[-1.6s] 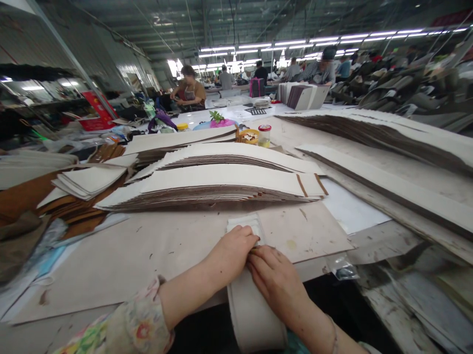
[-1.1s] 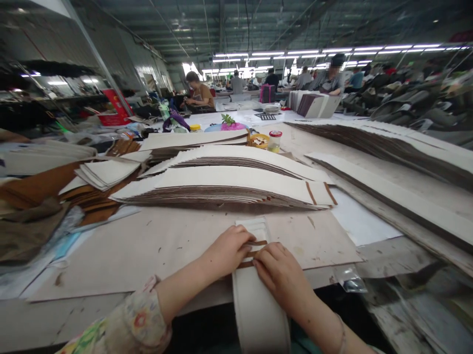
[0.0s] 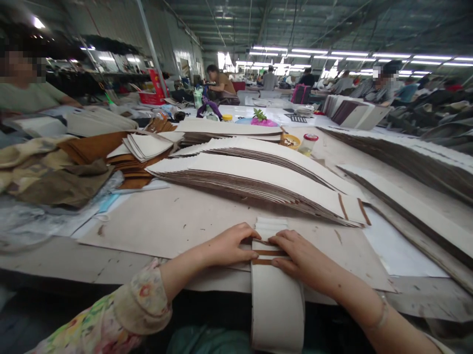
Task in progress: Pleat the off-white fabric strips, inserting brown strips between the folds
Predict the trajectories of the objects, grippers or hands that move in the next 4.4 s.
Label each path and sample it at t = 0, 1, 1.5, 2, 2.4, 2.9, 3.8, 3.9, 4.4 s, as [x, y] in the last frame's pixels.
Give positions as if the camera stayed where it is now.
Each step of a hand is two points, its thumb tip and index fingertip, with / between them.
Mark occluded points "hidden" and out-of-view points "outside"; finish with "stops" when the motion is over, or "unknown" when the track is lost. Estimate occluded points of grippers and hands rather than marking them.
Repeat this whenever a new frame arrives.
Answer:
left hand: [256, 257]/[262, 242] [248, 244]/[251, 246] [261, 233]/[256, 234] [279, 234]/[281, 224] [277, 238]/[287, 231] [280, 237]/[288, 240] [268, 241]/[271, 235] [268, 241]/[269, 235] [268, 240]/[266, 241]
right hand: [276, 261]/[267, 246] [274, 265]/[260, 248] [275, 266]/[265, 248] [277, 267]/[266, 248] [278, 267]/[268, 249] [281, 267]/[275, 250] [283, 245]/[279, 232] [279, 243]/[275, 232] [274, 244]/[272, 245]

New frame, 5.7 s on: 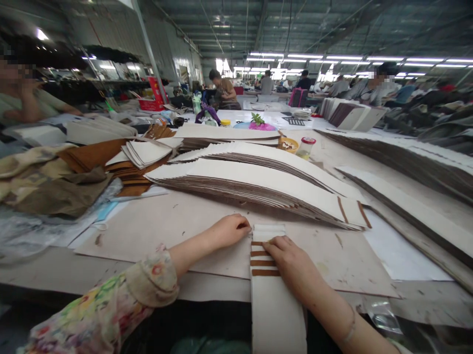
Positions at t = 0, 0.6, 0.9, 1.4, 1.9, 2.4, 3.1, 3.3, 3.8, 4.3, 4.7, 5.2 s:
left hand: [250, 230]/[249, 233] [261, 235]/[262, 234] [272, 236]/[281, 223] [279, 244]/[287, 233] [278, 243]/[288, 241] [280, 241]/[286, 242] [283, 248]/[285, 249] [282, 247]/[285, 249] [276, 243]/[277, 241] [265, 242]/[269, 241] [261, 243]/[265, 241] [258, 243]/[259, 241]
right hand: [277, 252]/[263, 251] [277, 256]/[265, 252] [275, 258]/[264, 254] [276, 258]/[264, 252] [283, 268]/[273, 262] [283, 267]/[273, 261] [283, 267]/[273, 263] [290, 259]/[286, 248] [283, 252]/[278, 234] [279, 251]/[270, 241] [276, 251]/[269, 246] [278, 250]/[261, 241]

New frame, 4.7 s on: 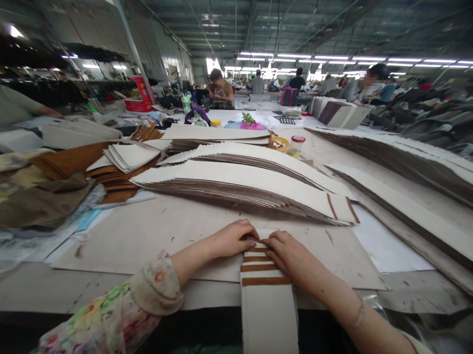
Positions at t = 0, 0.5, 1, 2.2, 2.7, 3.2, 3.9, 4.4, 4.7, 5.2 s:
left hand: [253, 244]/[257, 242] [250, 245]/[251, 242] [239, 250]/[253, 244] [271, 235]/[280, 234] [275, 240]/[279, 243] [272, 237]/[276, 238] [258, 238]/[261, 236] [250, 238]/[256, 239] [235, 241]/[249, 238] [256, 305]/[247, 254]
right hand: [268, 252]/[261, 247] [270, 251]/[253, 242] [265, 252]/[256, 250] [278, 255]/[269, 248] [278, 255]/[270, 249] [277, 243]/[278, 230] [269, 241]/[263, 235] [270, 242]/[268, 245] [275, 241]/[272, 246] [283, 231]/[276, 231]

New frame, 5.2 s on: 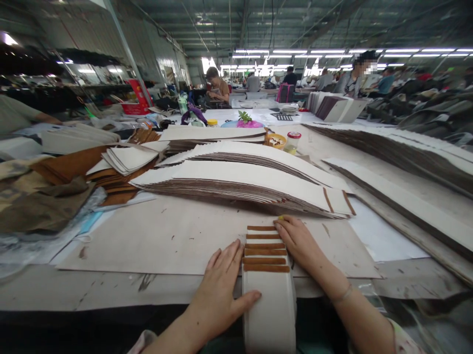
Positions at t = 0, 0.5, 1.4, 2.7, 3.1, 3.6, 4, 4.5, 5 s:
left hand: [253, 297]/[244, 249] [255, 294]/[251, 256] [263, 268]/[266, 257] [264, 272]/[257, 242] [265, 264]/[273, 253] [264, 264]/[271, 255] [264, 265]/[271, 255] [264, 264]/[271, 256] [264, 266]/[266, 247]
right hand: [279, 225]/[272, 226] [279, 271]/[272, 247] [282, 266]/[275, 246] [271, 229]/[267, 229] [262, 232]/[265, 234] [263, 229]/[265, 232] [265, 223]/[266, 230] [263, 230]/[261, 234] [265, 230]/[263, 234]

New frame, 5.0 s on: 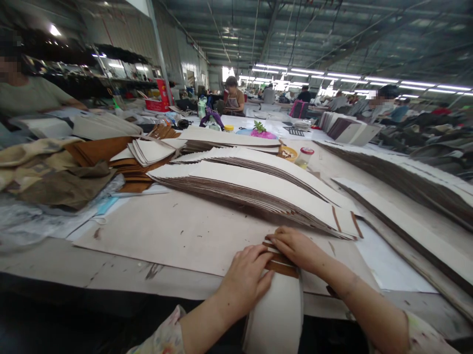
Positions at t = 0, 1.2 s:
bundle of off-white strips with brown folded ends: [277, 306] [240, 259]
left hand: [271, 273]/[274, 255] [181, 262]/[205, 221]
right hand: [274, 239]/[270, 242] [386, 265]/[354, 228]

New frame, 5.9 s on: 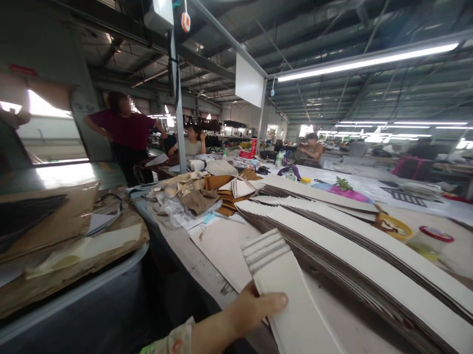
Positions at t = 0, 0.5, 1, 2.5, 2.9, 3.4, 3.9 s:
bundle of plain off-white strips with staggered ends: [297, 317] [322, 339] [336, 338] outside outside outside outside
left hand: [286, 300]/[291, 288] [285, 293]/[297, 310] [288, 289]/[288, 285] [264, 296]/[268, 297] [266, 296]/[276, 294] [265, 293]/[272, 293] [260, 282]/[265, 278]

